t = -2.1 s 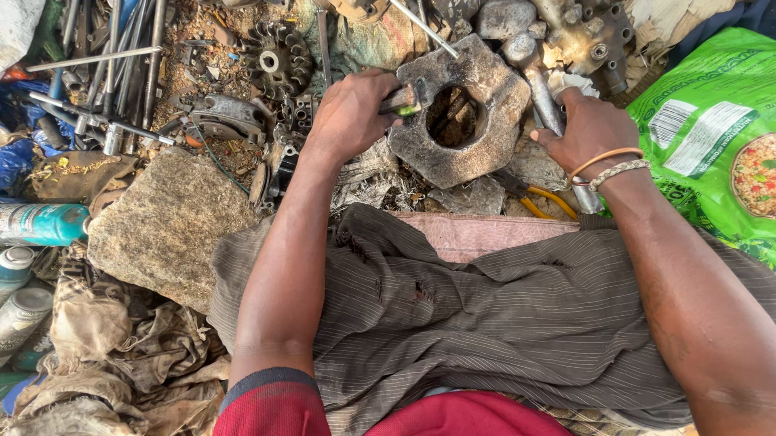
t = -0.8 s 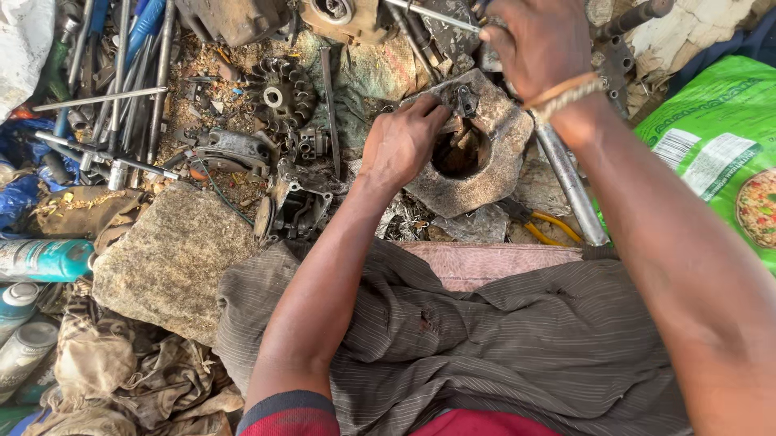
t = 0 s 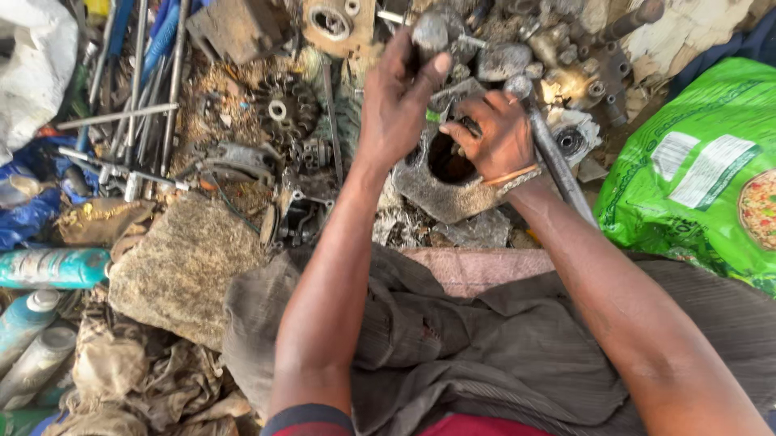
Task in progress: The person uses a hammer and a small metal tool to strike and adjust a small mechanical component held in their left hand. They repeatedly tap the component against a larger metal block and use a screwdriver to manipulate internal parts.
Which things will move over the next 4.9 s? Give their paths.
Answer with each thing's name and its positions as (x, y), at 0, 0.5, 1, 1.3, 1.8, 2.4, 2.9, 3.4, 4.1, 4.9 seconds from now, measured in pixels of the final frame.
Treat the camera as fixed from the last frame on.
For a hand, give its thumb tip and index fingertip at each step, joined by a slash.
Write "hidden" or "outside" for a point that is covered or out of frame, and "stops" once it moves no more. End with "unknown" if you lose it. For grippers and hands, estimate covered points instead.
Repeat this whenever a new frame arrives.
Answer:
small metal lever with green sleeve: (439, 117) (446, 112) (443, 106) (431, 112) (457, 102) (481, 205) (470, 202) (470, 206) (422, 165) (305, 105)
thick steel punch: (430, 36) (441, 57) (427, 42) (362, 67) (369, 147) (369, 147) (369, 147) (369, 147) (369, 147) (446, 100)
left hand: (444, 63)/(429, 25) (457, 81)/(439, 38) (447, 65)/(441, 34) (347, 67)/(349, 67) (449, 125)/(439, 124) (464, 236)/(472, 198) (477, 238)/(465, 188) (473, 240)/(457, 206) (415, 181)/(399, 180) (304, 123)/(296, 129)
right hand: (441, 133)/(462, 110) (449, 125)/(461, 107) (440, 129)/(462, 92) (441, 134)/(456, 93) (486, 114)/(497, 95) (506, 192)/(495, 176) (499, 194)/(490, 174) (496, 199)/(491, 177) (570, 99)/(557, 94) (375, 149)/(374, 143)

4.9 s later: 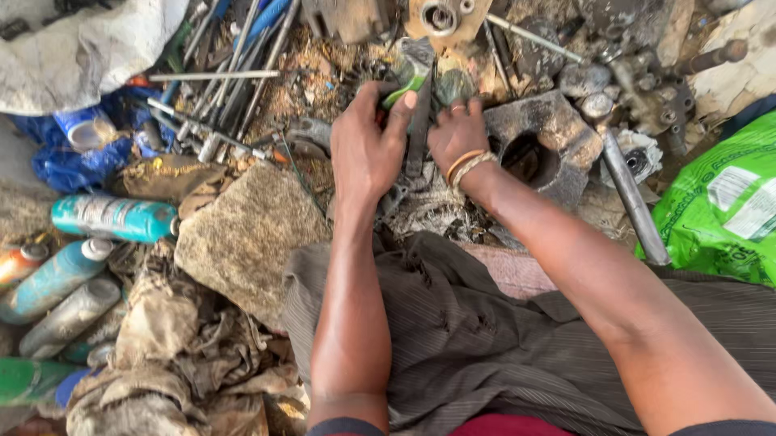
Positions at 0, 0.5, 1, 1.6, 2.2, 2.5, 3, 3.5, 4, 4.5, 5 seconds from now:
small metal lever with green sleeve: (412, 80) (482, 116) (482, 161) (483, 160) (486, 162) (487, 160) (487, 164) (484, 173) (484, 175) (485, 164) (488, 169)
thick steel punch: (558, 91) (625, 64) (554, 157) (552, 110) (523, 118) (523, 117) (543, 118) (546, 129) (539, 131) (513, 134) (542, 121)
left hand: (411, 95)/(394, 103) (465, 126)/(463, 115) (468, 166)/(450, 165) (473, 165)/(456, 166) (474, 165)/(458, 161) (475, 167)/(457, 158) (479, 170)/(457, 154) (474, 159)/(449, 158) (478, 168)/(458, 182) stops
right hand: (442, 143)/(441, 137) (636, 57)/(663, 37) (553, 164)/(563, 142) (549, 119)/(567, 95) (529, 114)/(542, 86) (532, 117)/(539, 94) (536, 140)/(560, 108) (555, 131)/(582, 97) (546, 141)/(563, 108) (519, 135)/(523, 109) (543, 140)/(557, 112)

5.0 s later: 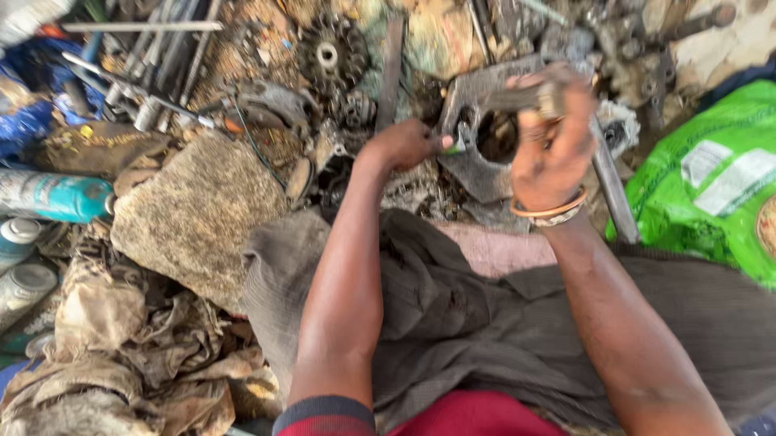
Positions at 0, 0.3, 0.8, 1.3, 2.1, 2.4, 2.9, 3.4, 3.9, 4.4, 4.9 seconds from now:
small metal lever with green sleeve: (458, 144) (458, 149) (457, 144) (454, 140) (457, 147) (460, 140) (472, 107) (502, 150) (510, 163) (467, 124) (462, 97)
steel-handled hammer: (607, 176) (607, 176) (607, 176) (607, 176) (607, 176) (607, 176) (607, 176) (607, 176) (607, 176) (591, 137) (614, 146)
thick steel punch: (524, 98) (509, 115) (527, 107) (498, 101) (530, 93) (539, 77) (367, 41) stops
left hand: (453, 146)/(429, 158) (448, 140)/(431, 152) (451, 140)/(427, 149) (449, 140)/(415, 155) (451, 138)/(417, 143) (460, 147)/(431, 128) (448, 119)/(453, 148) (483, 179)/(492, 162) (490, 190)/(498, 163) (453, 145)/(438, 151) (450, 117)/(441, 113)
right hand: (521, 118)/(538, 88) (520, 117)/(536, 83) (539, 121)/(549, 93) (508, 93)/(518, 65) (533, 106)/(557, 74) (532, 83)/(564, 52) (501, 102)/(478, 72) (541, 144)/(534, 120) (551, 152)/(543, 137) (555, 148)/(587, 142) (577, 165)/(578, 154)

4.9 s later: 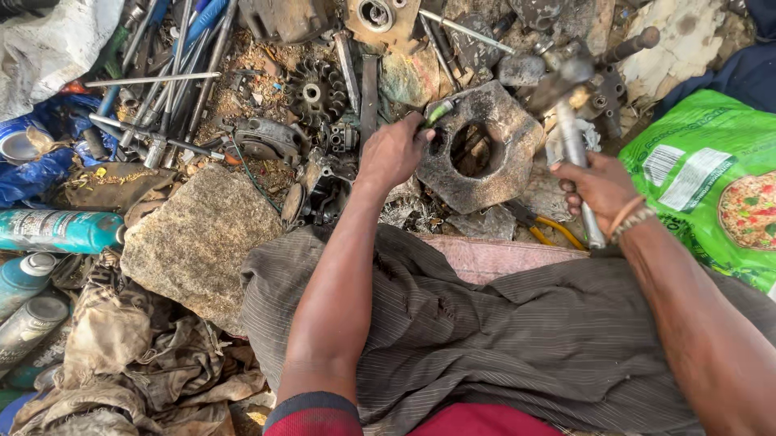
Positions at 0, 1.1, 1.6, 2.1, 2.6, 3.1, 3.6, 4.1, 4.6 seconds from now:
small metal lever with green sleeve: (438, 113) (433, 106) (437, 106) (433, 105) (423, 90) hidden hidden hidden hidden
steel-handled hammer: (572, 143) (493, 137) (514, 121) (592, 105) (528, 134) (527, 140) (534, 145) (520, 135) (511, 131)
left hand: (427, 131)/(420, 129) (423, 126)/(411, 142) (429, 125)/(410, 143) (423, 120)/(407, 142) (410, 106)/(403, 127) (405, 166)/(384, 183) unknown
right hand: (553, 168)/(555, 159) (503, 173)/(521, 178) (514, 161)/(539, 152) (546, 156)/(565, 151) (525, 140)/(519, 166) (521, 146)/(516, 168) (523, 147)/(515, 171) (491, 148)/(499, 156) (479, 153)/(496, 162)

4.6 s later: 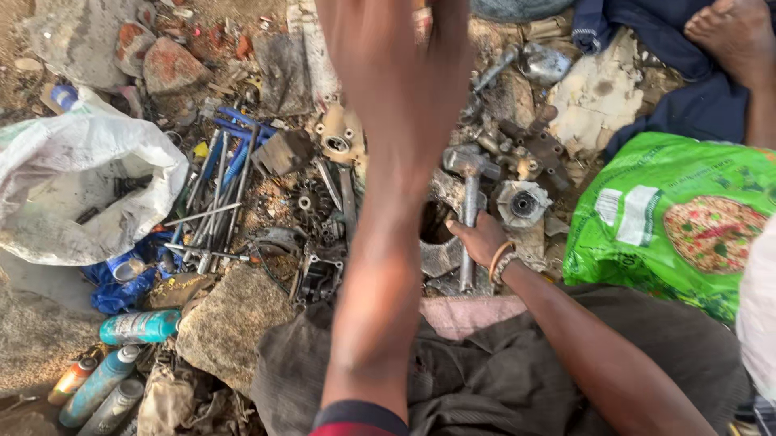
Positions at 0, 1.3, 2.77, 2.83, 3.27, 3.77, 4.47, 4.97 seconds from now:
dirty beige rag: (188, 400) outside outside stops
left hand: (397, 53)/(359, 25) outside outside outside outside (245, 347)/(260, 346) (400, 280)/(412, 269) (325, 234)/(321, 218)
right hand: (448, 227)/(469, 233) outside (508, 312)/(512, 290) (499, 308)/(502, 287) (501, 304)/(503, 287) (499, 260)/(504, 245) (508, 239)/(515, 224) (559, 195)/(567, 188)

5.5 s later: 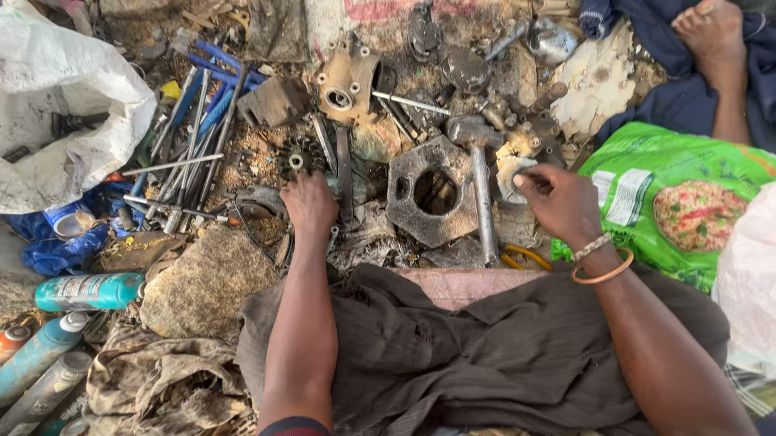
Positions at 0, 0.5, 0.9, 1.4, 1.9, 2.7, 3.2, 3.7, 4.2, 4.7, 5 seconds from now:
long screwdriver with orange handle: (165, 166) (165, 166) (165, 166) (165, 166) (168, 184) (338, 229) (395, 214) (380, 133) (466, 122) (442, 139) (454, 137)
small metal carburetor: hidden (372, 176) (310, 172) (289, 182) (295, 213) (309, 282) (352, 231) (371, 210) (411, 216) (416, 247) (441, 238)
dirty beige rag: (164, 385) (164, 385) (164, 385) (164, 385) (164, 385) (164, 385) (164, 385) (164, 385) (164, 385) (174, 399) outside
yellow-handled pliers: (519, 256) (519, 256) (519, 256) (519, 256) (492, 249) (524, 252) stops
left hand: (318, 198)/(314, 181) (381, 193)/(368, 172) (294, 174)/(300, 170) (250, 170)/(278, 173) (174, 191)/(167, 193) (278, 240)/(293, 249) (328, 199)/(350, 198) (347, 190)/(368, 192) (198, 296)/(179, 251) (131, 412)/(137, 424) (281, 296)/(299, 300)
right hand: (519, 184)/(526, 174) (525, 213)/(528, 211) (486, 252)/(483, 241) (528, 229)/(545, 216) (485, 217)/(497, 208) (346, 418)/(320, 370) (422, 269)/(429, 250) (363, 220)/(381, 199) (418, 216)/(432, 206) (422, 253)/(436, 235) (448, 255)/(466, 226)

